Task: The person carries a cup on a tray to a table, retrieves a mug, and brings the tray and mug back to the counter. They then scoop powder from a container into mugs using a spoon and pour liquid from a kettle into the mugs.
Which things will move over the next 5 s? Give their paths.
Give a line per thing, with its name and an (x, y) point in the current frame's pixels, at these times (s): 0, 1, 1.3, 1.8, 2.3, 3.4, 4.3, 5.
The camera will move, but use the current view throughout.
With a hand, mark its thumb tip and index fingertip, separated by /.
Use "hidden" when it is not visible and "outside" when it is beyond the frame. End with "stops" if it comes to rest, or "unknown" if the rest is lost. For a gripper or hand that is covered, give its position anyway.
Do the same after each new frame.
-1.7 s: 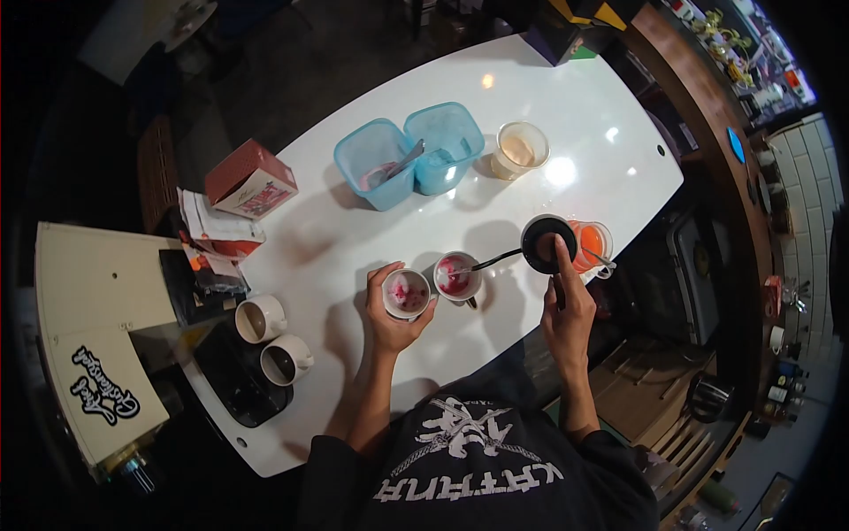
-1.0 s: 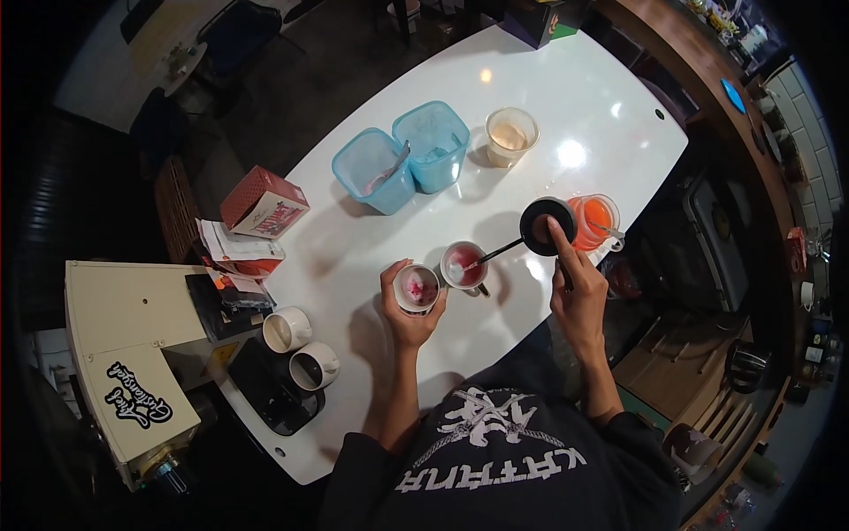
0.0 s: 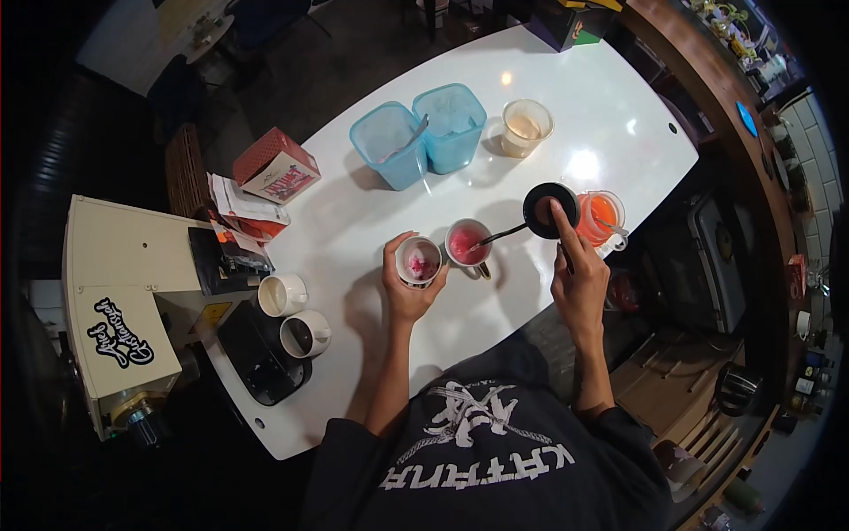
left hand: (446, 269)/(412, 236) (346, 393)/(371, 280) outside unknown

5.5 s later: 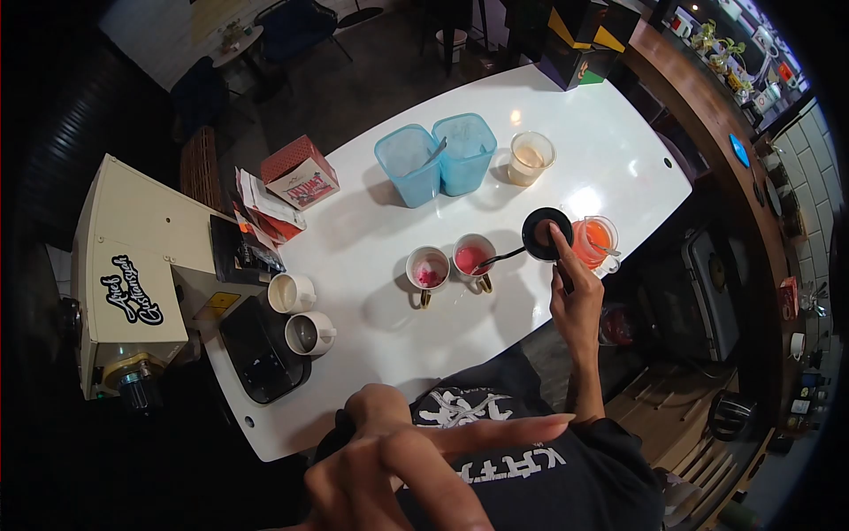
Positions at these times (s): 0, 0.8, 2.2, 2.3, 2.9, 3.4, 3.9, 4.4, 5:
white mug with gold handle: (427, 268) (427, 268) (428, 268) (428, 268) (428, 269) (387, 266) (372, 264) (365, 269) (366, 269)
left hand: (253, 530)/outside (457, 390)/(461, 344) (431, 276)/(417, 244) (436, 280)/(416, 244) (447, 287)/(417, 236) (410, 282)/(372, 232) (394, 279)/(351, 233) stops

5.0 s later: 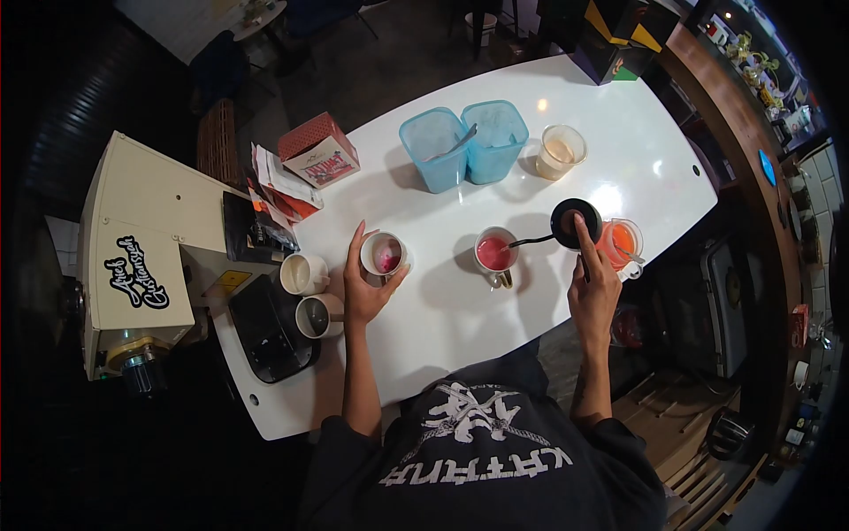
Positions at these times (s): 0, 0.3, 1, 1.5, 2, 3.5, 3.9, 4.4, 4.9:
black gooseneck kettle: (576, 223) (576, 222) (565, 237) (560, 229) (561, 222) stops
white mug with gold handle and pink drink: (496, 250) (496, 250) (496, 250) (496, 250) (496, 250) (507, 239) (508, 240) (513, 239) (524, 246)
left hand: (406, 270)/(366, 222) (403, 263)/(365, 222) (403, 261)/(369, 225) (411, 266)/(371, 224) stops
right hand: (584, 262)/(582, 217) (586, 264)/(585, 215) (573, 268)/(593, 226) (565, 258)/(584, 219) (567, 260)/(592, 223) (522, 273)/(519, 266) (523, 272)/(518, 268) (529, 268)/(528, 284) (537, 275)/(535, 290)

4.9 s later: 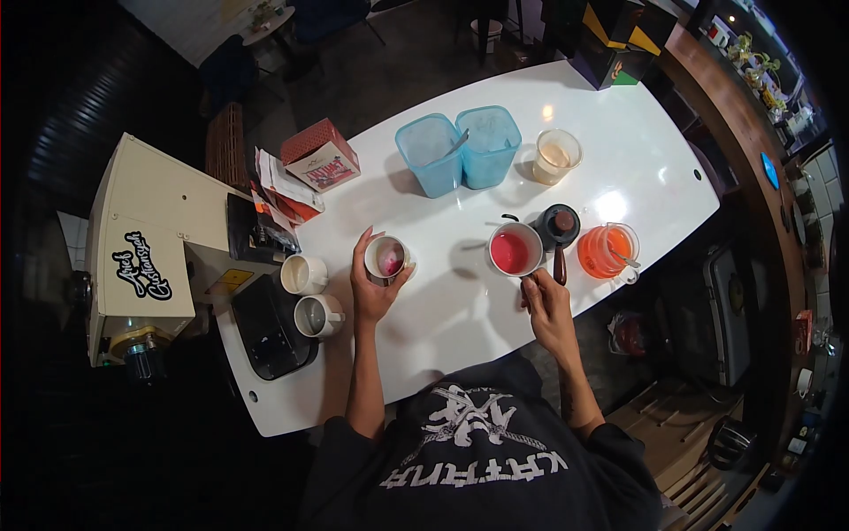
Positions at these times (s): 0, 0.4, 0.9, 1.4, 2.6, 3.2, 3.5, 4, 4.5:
white mug with gold handle: (386, 258) (374, 256) (344, 267) (370, 304) (364, 326) (364, 320) (365, 320) (362, 326) (318, 336)
white mug with gold handle and pink drink: (515, 250) (524, 251) (526, 263) (530, 273) (525, 281) (522, 281) (520, 284) (527, 292) (524, 295)
left hand: (410, 268)/(373, 229) (388, 261)/(345, 219) (361, 265)/(311, 230) (395, 313)/(345, 270) (390, 331)/(338, 302) (391, 325)/(345, 296) (394, 325)/(347, 298) (387, 332)/(334, 303) (344, 344)/(270, 316)
right hand: (527, 278)/(526, 293) (535, 280)/(533, 297) (534, 289)/(530, 304) (537, 300)/(534, 313) (533, 308)/(529, 318) (530, 308)/(526, 318) (530, 311)/(526, 322) (536, 317)/(535, 332) (534, 321)/(533, 332)

